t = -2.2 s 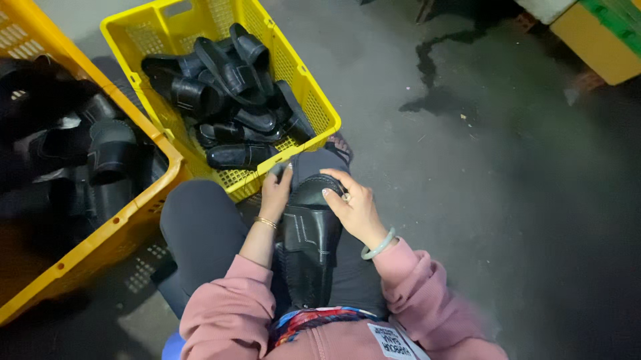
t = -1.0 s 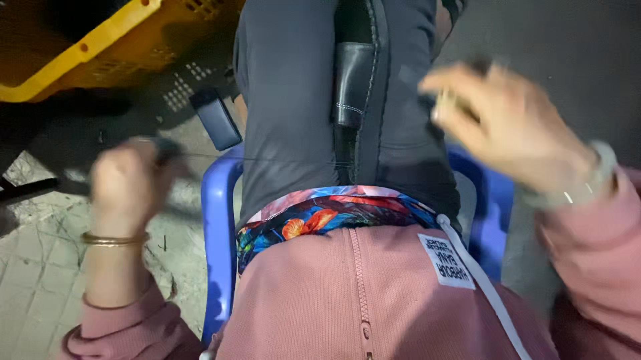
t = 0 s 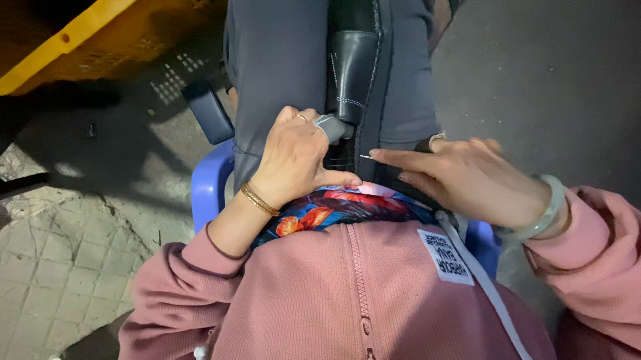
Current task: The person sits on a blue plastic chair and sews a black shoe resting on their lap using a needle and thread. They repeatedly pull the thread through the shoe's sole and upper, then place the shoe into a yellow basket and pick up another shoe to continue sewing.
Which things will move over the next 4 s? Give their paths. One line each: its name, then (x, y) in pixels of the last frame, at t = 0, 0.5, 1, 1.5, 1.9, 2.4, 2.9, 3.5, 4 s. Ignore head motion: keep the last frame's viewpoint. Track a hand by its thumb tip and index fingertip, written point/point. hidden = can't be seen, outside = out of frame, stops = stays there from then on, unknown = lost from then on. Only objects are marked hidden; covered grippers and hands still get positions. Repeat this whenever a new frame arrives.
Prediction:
sewing awl with needle tip: (396, 168) (396, 168) (387, 165) (387, 165) (393, 169) (419, 175) (442, 206) (396, 177) (540, 125)
thin black thread: (335, 165) (340, 163) (343, 159) (346, 154) (346, 155) (347, 156) (347, 157) (291, 129) (332, 168)
left hand: (363, 188)/(311, 156) (366, 189)/(327, 145) (362, 189)/(341, 133) (334, 155)/(344, 149) (354, 189)/(358, 138) (360, 169)/(356, 134) (334, 150)/(310, 160) (367, 198)/(361, 198) (306, 200)/(255, 202)
right hand: (406, 175)/(376, 152) (402, 181)/(374, 153) (384, 172)/(374, 153) (388, 172)/(370, 136) (404, 174)/(363, 141) (440, 183)/(394, 157) (436, 213)/(409, 185) (379, 179)/(358, 163) (510, 119)/(503, 103)

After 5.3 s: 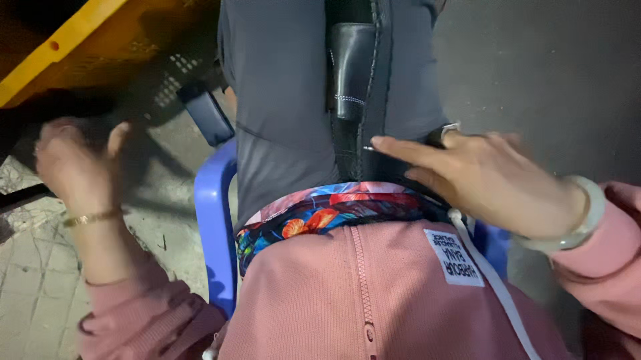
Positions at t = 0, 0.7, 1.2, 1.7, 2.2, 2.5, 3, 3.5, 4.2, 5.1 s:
sewing awl with needle tip: (403, 158) (401, 164) (402, 163) (395, 154) (390, 153) (394, 155) (479, 178) (444, 157) (410, 174) (392, 146)
thin black thread: (260, 137) (253, 133) (253, 135) (248, 134) (262, 137) (348, 151) (346, 147) (344, 142) (286, 118) hidden
left hand: (126, 123)/(81, 137) (369, 189)/(336, 136) (370, 188)/(335, 134) (372, 187)/(340, 137) (349, 201)/(338, 209) (357, 167)/(352, 137) (359, 152)/(340, 138) (274, 116)/(245, 99) (382, 186)/(384, 182) outside/(287, 4)
right hand: (416, 175)/(380, 140) (411, 173)/(378, 146) (412, 172)/(376, 144) (397, 164)/(384, 141) (397, 166)/(394, 145) (397, 162)/(378, 139) (496, 194)/(459, 148) (416, 164)/(424, 164) (430, 163)/(405, 141) (374, 141)/(398, 158)

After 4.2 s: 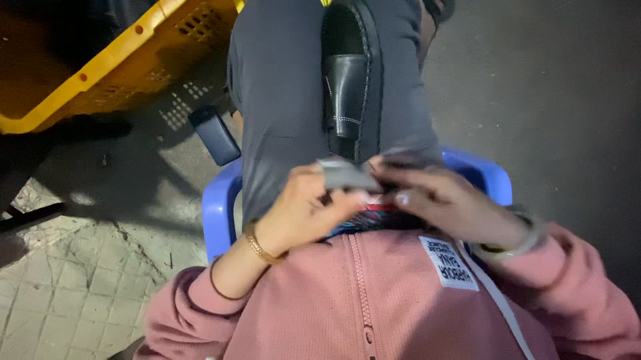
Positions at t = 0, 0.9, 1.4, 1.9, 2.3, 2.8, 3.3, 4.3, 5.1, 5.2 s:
sewing awl with needle tip: (401, 186) (383, 161) (470, 140) (460, 145) (404, 174) (402, 172) (392, 165) (397, 166) (441, 222) (447, 221)
thin black thread: (285, 137) hidden hidden (283, 168) hidden hidden hidden hidden hidden hidden
left hand: (370, 195)/(372, 192) (248, 22)/(286, 41) (367, 186)/(371, 158) (64, 128)/(62, 127) (364, 192)/(339, 152) (374, 192)/(344, 149) (373, 190)/(349, 142) (354, 188)/(354, 147) (349, 168)/(363, 155) (322, 165)/(339, 152)
right hand: (418, 176)/(395, 156) (366, 156)/(388, 171) (420, 138)/(428, 164) (454, 156)/(440, 133) (416, 185)/(380, 155) (443, 178)/(382, 157) (398, 178)/(377, 157) (414, 172)/(378, 140) (455, 225)/(423, 203) (448, 218)/(424, 220)

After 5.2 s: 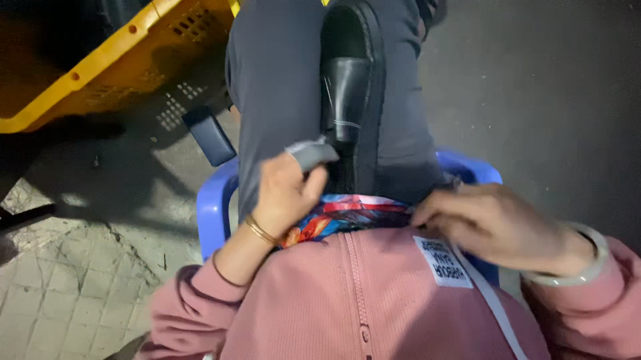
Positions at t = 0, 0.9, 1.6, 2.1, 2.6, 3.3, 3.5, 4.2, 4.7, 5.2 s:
sewing awl with needle tip: (439, 220) (503, 153) (396, 174) (426, 156) (410, 164) (397, 165) (389, 162) (383, 160) (380, 158) (397, 163)
thin black thread: hidden hidden hidden hidden (269, 147) (257, 144) (253, 142) (345, 152) (335, 156) hidden
left hand: (315, 166)/(332, 153) (331, 176)/(337, 153) (239, 59)/(252, 91) (336, 174)/(340, 132) (130, 113)/(121, 102) (372, 191)/(344, 137) (373, 190)/(341, 139) (337, 169)/(340, 161) (341, 174)/(339, 149) (337, 165)/(324, 124)
right hand: (439, 217)/(416, 219) (471, 149)/(457, 114) (377, 176)/(381, 186) (380, 148)/(385, 168) (416, 176)/(389, 145) (406, 178)/(376, 151) (397, 175)/(374, 151) (389, 170)/(376, 143) (383, 169)/(367, 142) (410, 172)/(366, 137)

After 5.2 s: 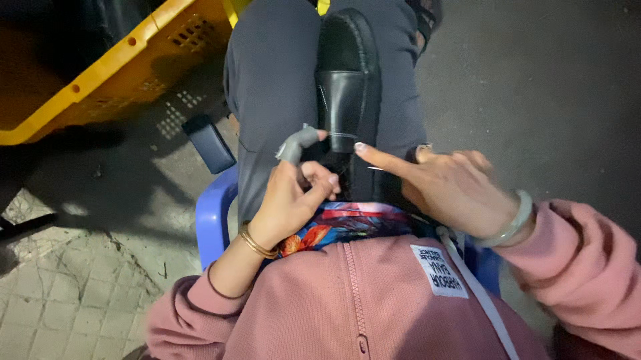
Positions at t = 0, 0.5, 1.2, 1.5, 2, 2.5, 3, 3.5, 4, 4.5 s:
sewing awl with needle tip: (396, 174) (483, 188) (398, 175) (395, 176) (393, 175) (382, 173) (403, 174) (394, 177) (392, 175) (383, 170)
thin black thread: hidden hidden (306, 166) (254, 157) (253, 156) hidden hidden hidden hidden hidden
left hand: (336, 176)/(323, 135) (358, 172)/(357, 145) (266, 164)/(262, 149) (349, 176)/(346, 167) (350, 177)/(344, 179) (352, 199)/(353, 195) (337, 176)/(331, 143) (347, 178)/(348, 172) (353, 186)/(353, 182) (345, 185)/(343, 170)
right hand: (409, 183)/(365, 148) (480, 201)/(448, 153) (409, 194)/(382, 163) (405, 191)/(378, 164) (403, 188)/(373, 162) (388, 180)/(381, 166) (404, 182)/(376, 147) (409, 186)/(376, 160) (407, 184)/(374, 161) (383, 178)/(375, 147)

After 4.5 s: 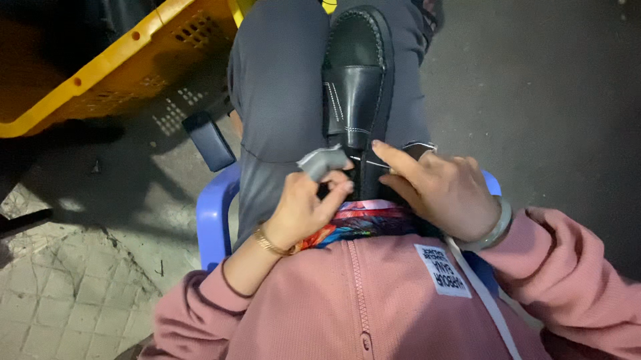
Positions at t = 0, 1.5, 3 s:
sewing awl with needle tip: (387, 169) (415, 181) hidden
left hand: (349, 183)/(347, 168) (352, 176)/(345, 145) (365, 174)/(338, 161)
right hand: (387, 177)/(379, 146) (430, 177)/(381, 161) (511, 189)/(515, 187)

